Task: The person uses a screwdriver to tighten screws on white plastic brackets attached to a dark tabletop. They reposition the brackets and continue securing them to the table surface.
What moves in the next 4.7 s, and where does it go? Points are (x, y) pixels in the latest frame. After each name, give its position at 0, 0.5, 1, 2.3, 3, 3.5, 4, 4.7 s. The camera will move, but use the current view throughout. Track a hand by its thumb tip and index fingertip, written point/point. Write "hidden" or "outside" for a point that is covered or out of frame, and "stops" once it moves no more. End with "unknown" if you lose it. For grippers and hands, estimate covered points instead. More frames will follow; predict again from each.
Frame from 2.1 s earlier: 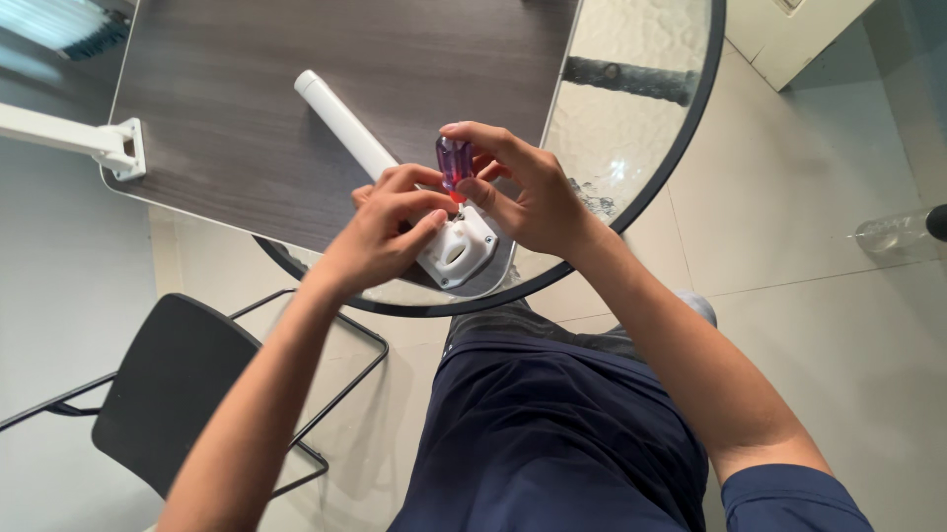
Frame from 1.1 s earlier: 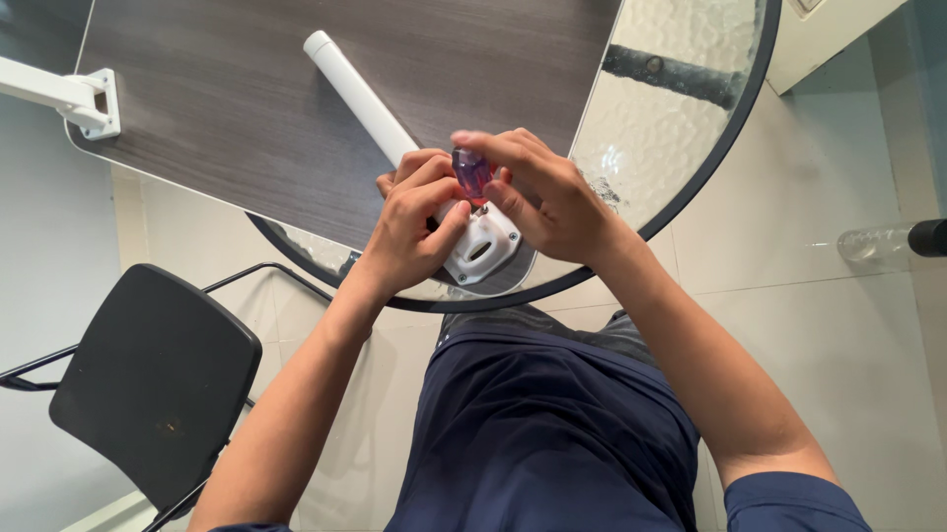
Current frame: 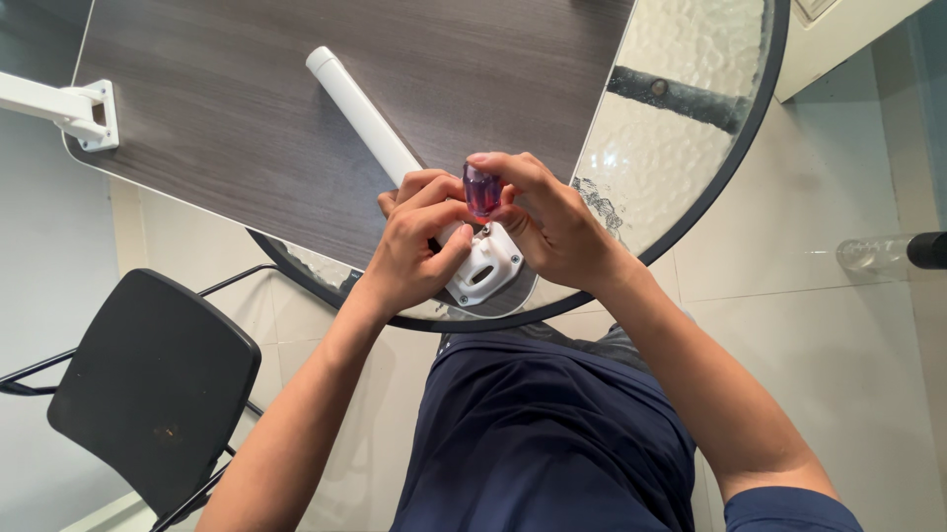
purple and red screwdriver: (481, 191) (514, 145) (526, 142) (238, 407) (243, 418) (250, 425) (208, 446) (625, 234)
white table leg with bracket: (397, 158) (391, 159) (431, 206) stops
small metal screw: (482, 231) hidden hidden (210, 425) (170, 419) hidden hidden hidden
left hand: (467, 236)/(480, 229) (498, 227)/(470, 223) (496, 204)/(485, 199) (207, 432)/(209, 425) (175, 421)/(160, 428) (212, 426)/(185, 437) (202, 426)/(182, 432) (477, 317)/(431, 215)
right hand: (490, 209)/(480, 160) (513, 174)/(525, 106) (522, 170)/(541, 95) (221, 421)/(219, 405) (237, 430)/(230, 412) (247, 431)/(227, 417) (218, 452)/(175, 434) (617, 239)/(654, 180)

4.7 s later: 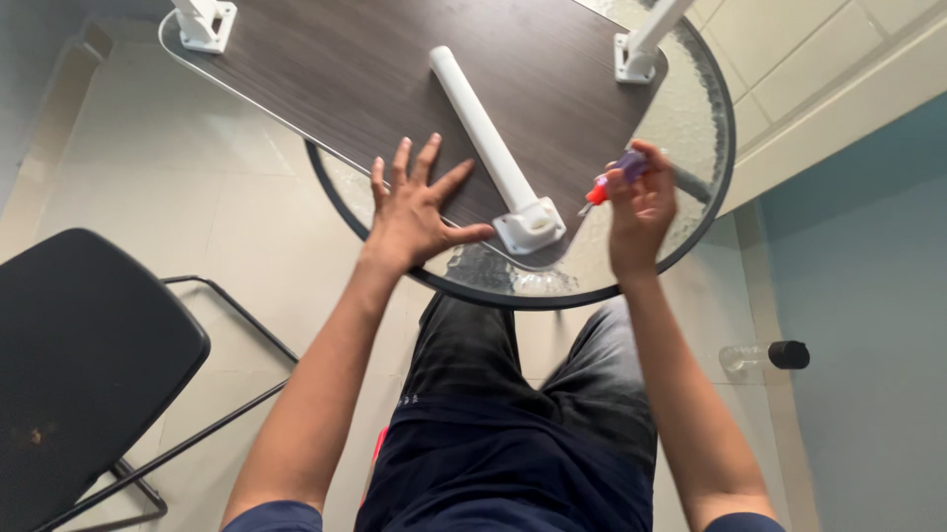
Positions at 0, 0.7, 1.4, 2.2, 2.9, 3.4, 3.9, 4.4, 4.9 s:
purple and red screwdriver: (616, 176) (577, 185) (563, 169) (546, 168) (545, 155) (550, 154) stops
white table leg with bracket: (491, 151) (491, 151) (491, 151) (490, 107) (494, 118) (496, 117) (498, 116) (503, 107) (502, 96)
dark wood-grain tabletop: (444, 81) (452, 99) (487, 101) (509, 71) stops
left hand: (493, 241)/(468, 166) (486, 211)/(464, 145) (482, 206)/(466, 132) (526, 177)/(520, 173) (524, 176)/(524, 173) (519, 206)/(535, 169) (520, 198)/(531, 169) (523, 201)/(538, 165) (528, 198)/(539, 161)
right hand: (614, 173)/(635, 146) (560, 196)/(586, 160) (548, 181)/(566, 140) (532, 194)/(547, 153) (541, 177)/(555, 138) (540, 171)/(558, 137) (546, 170)/(562, 130) (546, 164)/(555, 125) (549, 168)/(555, 123)

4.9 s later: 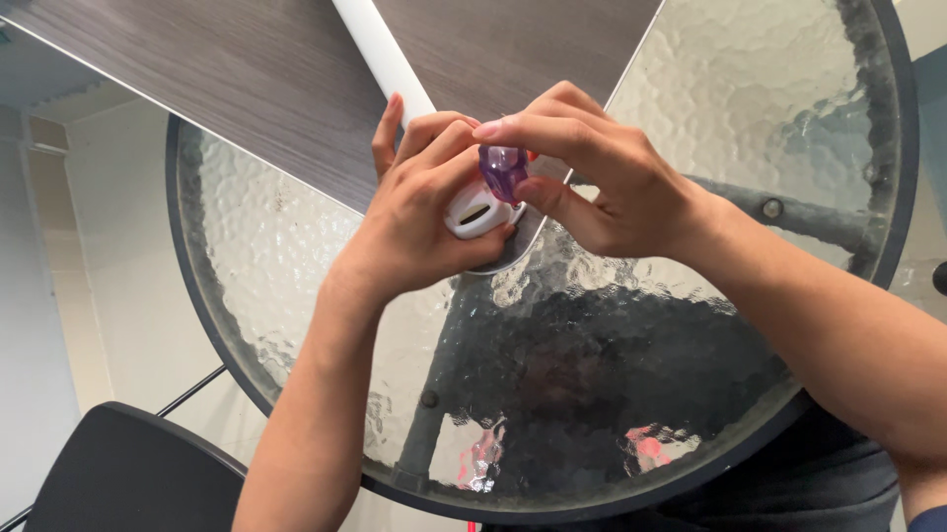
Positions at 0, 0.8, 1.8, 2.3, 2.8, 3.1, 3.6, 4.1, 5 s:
right hand: (516, 194)/(491, 140) (499, 219)/(477, 147) (498, 212)/(479, 152) (503, 200)/(484, 135) (501, 197)/(493, 106) (499, 214)/(480, 148) (498, 216)/(478, 152) (498, 208)/(478, 140) (498, 218)/(473, 150)

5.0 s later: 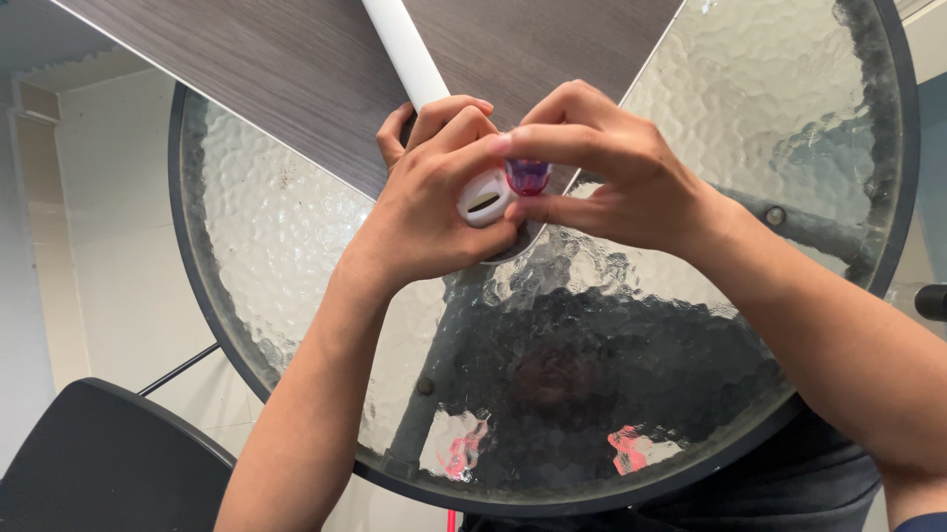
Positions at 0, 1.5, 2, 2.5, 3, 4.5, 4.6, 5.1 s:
purple and red screwdriver: (528, 173) (529, 157) (528, 153) (525, 191) (552, 225) (684, 175) (677, 182) (704, 179)
white table leg with bracket: (423, 83) (429, 80) (430, 80) (430, 90) (418, 101) (433, 113) stops
small metal screw: hidden hidden (528, 196) hidden hidden (593, 262) (567, 288) (414, 457)
left hand: (513, 224)/(521, 161) (514, 225)/(525, 184) (517, 225)/(522, 187) (543, 219)/(520, 180) (564, 252)/(551, 212) (589, 283)/(584, 272) (559, 297)/(556, 288) (390, 460)/(400, 445)
right hand: (515, 207)/(497, 135) (543, 167)/(523, 113) (530, 184)/(518, 111) (516, 223)/(496, 179) (572, 245)/(515, 206) (717, 167)/(726, 100) (710, 172)/(719, 106) (669, 197)/(687, 149)

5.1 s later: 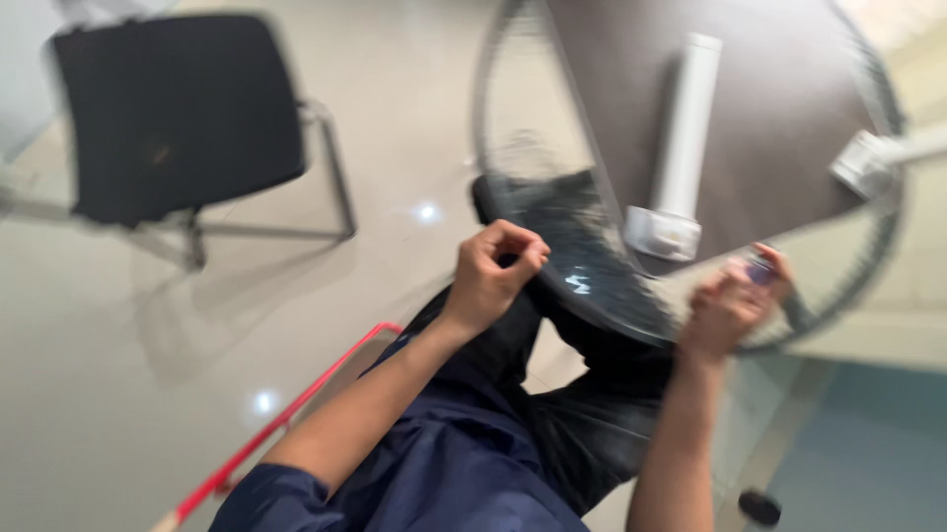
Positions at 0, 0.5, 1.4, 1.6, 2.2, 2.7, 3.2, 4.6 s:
purple and red screwdriver: (758, 270) (589, 283) (382, 254) (377, 249) (382, 218) (650, 151) (734, 205) (694, 175)
white table leg with bracket: (682, 151) (682, 151) (682, 151) (682, 151) (682, 151) (682, 151) (682, 151) (693, 127)
small metal screw: (545, 257) (477, 271) (308, 199) (301, 199) hidden hidden hidden hidden
left hand: (540, 246)/(540, 247) (471, 274)/(480, 268) (302, 197)/(302, 195) (302, 199)/(304, 197) (313, 223)/(306, 215) (500, 180)/(500, 164) (634, 209)/(669, 153) (646, 193)/(664, 154)
right hand: (735, 266)/(765, 252) (555, 271)/(560, 263) (359, 260)/(365, 243) (366, 259)/(366, 236) (365, 228)/(369, 196) (646, 143)/(697, 109) (721, 205)/(774, 193) (671, 185)/(717, 172)

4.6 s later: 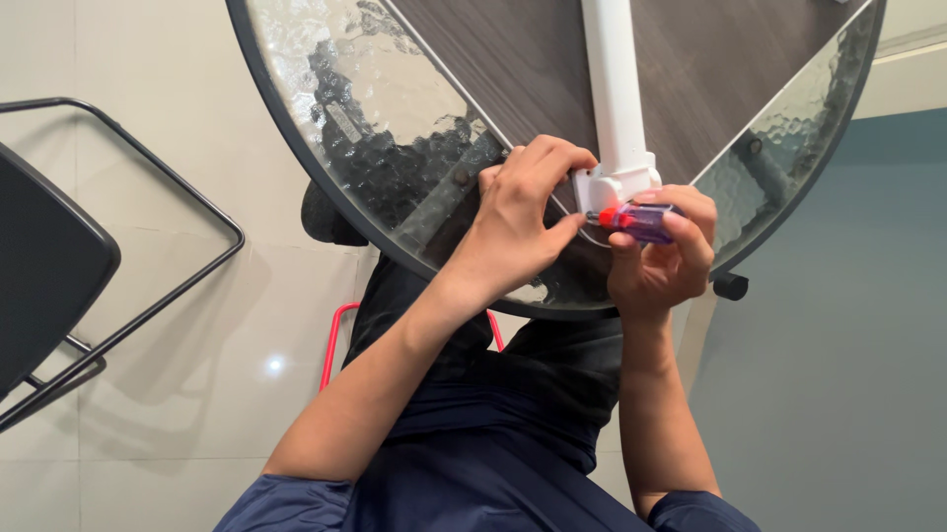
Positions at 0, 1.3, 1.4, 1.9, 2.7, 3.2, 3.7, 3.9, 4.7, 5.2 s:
purple and red screwdriver: (638, 220) (665, 225) (654, 221) (636, 219) (630, 216) (730, 221) (793, 210) (765, 196) (724, 211) (721, 215)
white table leg with bracket: (617, 89) (594, 41) (590, 36) (587, 32) (585, 21) (571, 4) outside (481, 38) (483, 137) (469, 145)
left hand: (581, 223)/(590, 172) (584, 186)/(654, 169) (577, 179)/(650, 162) (589, 151)/(632, 158) (595, 151)/(637, 154) (616, 139)/(678, 146) (592, 102)/(650, 89) (596, 104)/(647, 73) (598, 147)/(653, 123) (596, 146)/(628, 141)
right hand: (611, 239)/(669, 213) (649, 238)/(704, 214) (639, 236)/(688, 210) (614, 231)/(656, 206) (625, 216)/(648, 191) (710, 239)/(768, 204) (818, 217)/(860, 185) (772, 196)/(807, 164) (731, 214)/(741, 188) (725, 217)/(739, 187)

